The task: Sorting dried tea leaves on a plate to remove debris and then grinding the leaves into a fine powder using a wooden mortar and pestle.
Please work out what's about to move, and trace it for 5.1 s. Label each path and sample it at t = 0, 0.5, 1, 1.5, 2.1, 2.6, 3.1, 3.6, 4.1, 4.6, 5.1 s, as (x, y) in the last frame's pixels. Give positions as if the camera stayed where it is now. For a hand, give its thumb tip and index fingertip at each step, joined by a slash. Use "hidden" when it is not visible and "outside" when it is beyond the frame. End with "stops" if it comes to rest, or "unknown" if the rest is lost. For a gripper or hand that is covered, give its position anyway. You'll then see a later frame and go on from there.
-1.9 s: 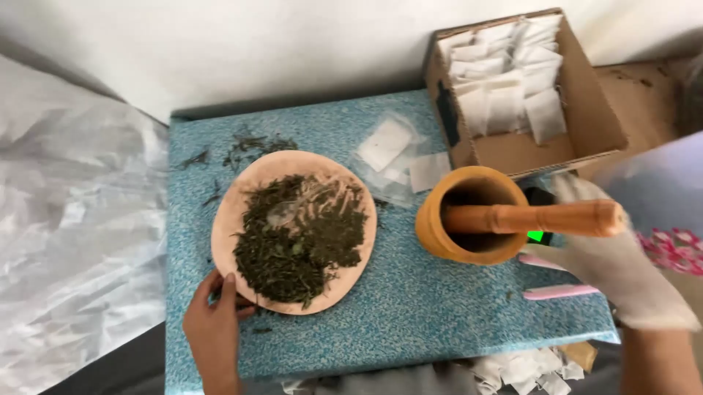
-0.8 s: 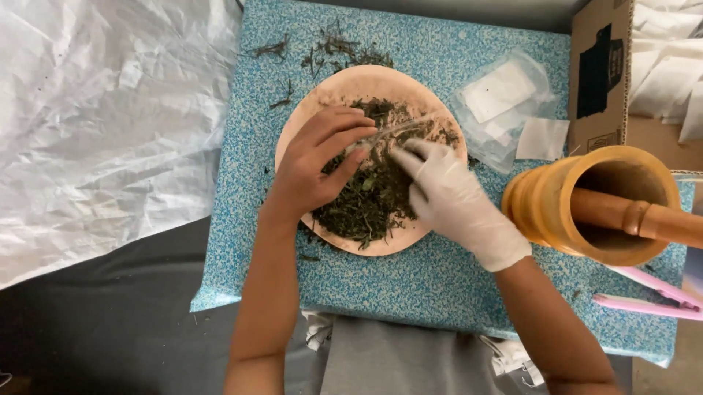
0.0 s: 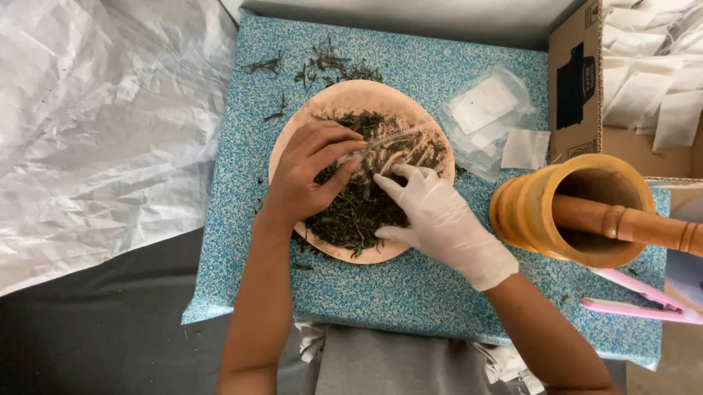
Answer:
pinch of dried tea leaves: hidden hidden (399, 187) (413, 183) (631, 180) hidden hidden hidden hidden hidden hidden
left hand: (358, 161)/(366, 146) (362, 163)/(370, 152) (367, 169)/(375, 156) (392, 184)/(400, 172) (349, 159)/(359, 146) (351, 158)/(359, 147) (331, 140)/(331, 118) (318, 133)/(321, 115) (315, 133)/(319, 111) (311, 131)/(315, 114) (308, 127)/(312, 114)
right hand: (379, 228)/(383, 179) (399, 221)/(397, 208) (396, 196)/(393, 181) (415, 199)/(409, 187) (639, 185)/(602, 182) (604, 199)/(591, 172) (451, 231)/(443, 194) (376, 215)/(379, 212) (383, 208)/(387, 210) (387, 165)/(383, 170) (360, 118)/(367, 111)

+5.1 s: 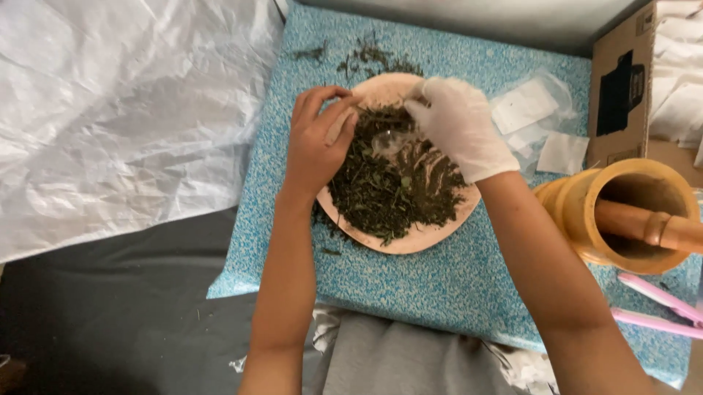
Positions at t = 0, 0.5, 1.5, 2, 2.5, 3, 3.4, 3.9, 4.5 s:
left hand: (354, 113)/(359, 100) (354, 111)/(361, 98) (350, 109)/(358, 97) (347, 109)/(356, 95) (343, 106)/(350, 93) stops
right hand: (400, 110)/(406, 104) (392, 191)/(394, 182) (415, 170)/(413, 161) (416, 171)/(419, 170) (403, 113)/(414, 117) (365, 155)/(359, 156) (384, 122)/(385, 95) (407, 209)/(429, 212) (415, 209)/(419, 215)

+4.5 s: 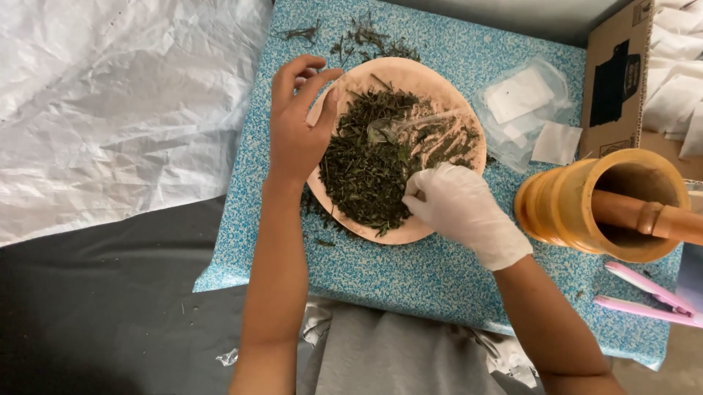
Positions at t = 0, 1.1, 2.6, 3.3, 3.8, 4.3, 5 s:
right hand: (410, 198)/(413, 205) (404, 187)/(413, 192) (385, 147)/(387, 155) (392, 159)/(396, 171) (447, 150)/(435, 135) (405, 171)/(413, 149) (452, 139)/(449, 137)

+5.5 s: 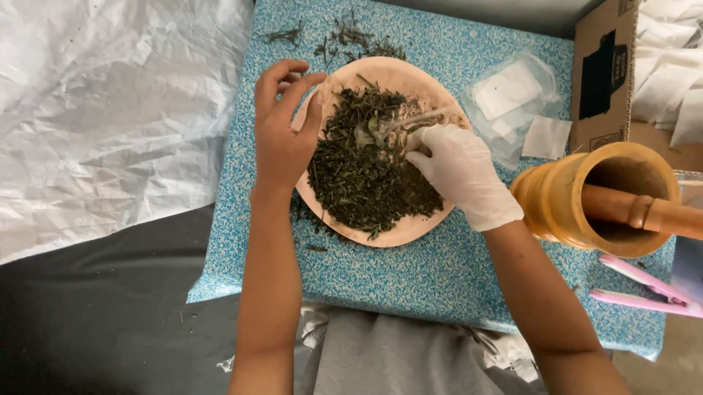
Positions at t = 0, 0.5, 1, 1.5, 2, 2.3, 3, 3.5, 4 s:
pinch of dried tea leaves: hidden hidden hidden hidden hidden (392, 188) (650, 173) (587, 185) (587, 185)
right hand: (410, 155)/(412, 156) (419, 204)/(418, 147) (403, 194)/(396, 156) (375, 209)/(366, 180) (385, 199)/(365, 185) (431, 197)/(397, 193) (661, 184)/(658, 152) outside (399, 225)/(397, 207)

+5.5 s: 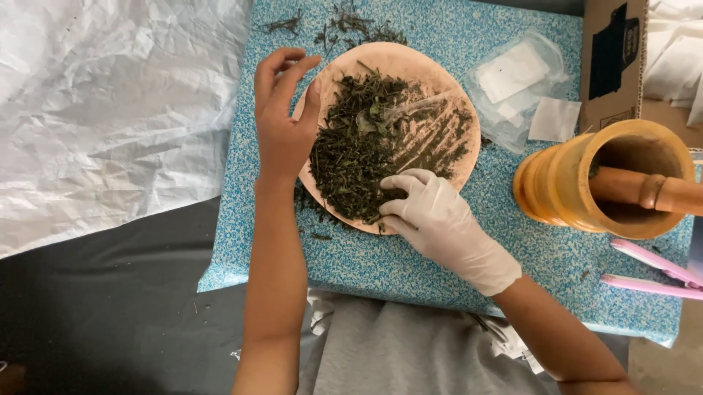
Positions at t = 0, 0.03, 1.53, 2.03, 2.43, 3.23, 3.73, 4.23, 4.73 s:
right hand: (383, 218)/(384, 212) (382, 217)/(384, 212) (379, 205)/(387, 193) (384, 198)/(389, 202) (398, 191)/(404, 205) (372, 192)/(376, 188) (384, 168)/(388, 172) (418, 210)/(421, 155) (388, 202)/(387, 185)

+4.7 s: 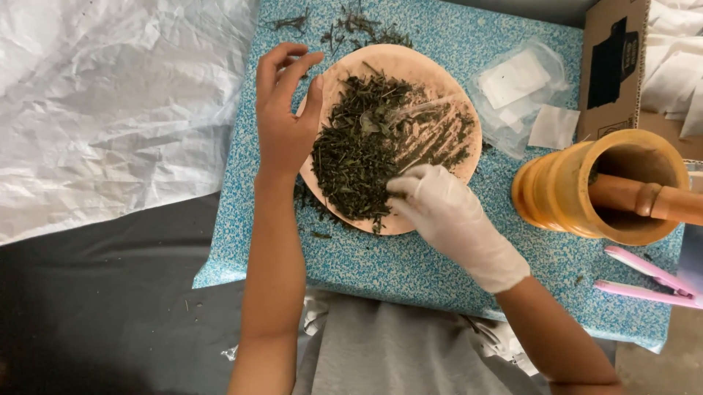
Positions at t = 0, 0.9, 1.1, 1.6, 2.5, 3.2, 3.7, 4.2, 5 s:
left hand: (319, 79)/(323, 58) (318, 79)/(326, 59) (319, 79)/(326, 58) (320, 78)/(325, 58) (316, 75)/(321, 54) (319, 77)/(327, 57) (335, 83)/(339, 62) (408, 153)/(408, 148) (408, 161)/(407, 157)
right hand: (389, 202)/(388, 185) (394, 180)/(386, 170) (395, 184)/(386, 167) (384, 187)/(395, 196) (391, 152)/(394, 121) (381, 177)/(374, 163) (403, 178)/(393, 161) (429, 173)/(419, 148) (430, 170)/(424, 149)

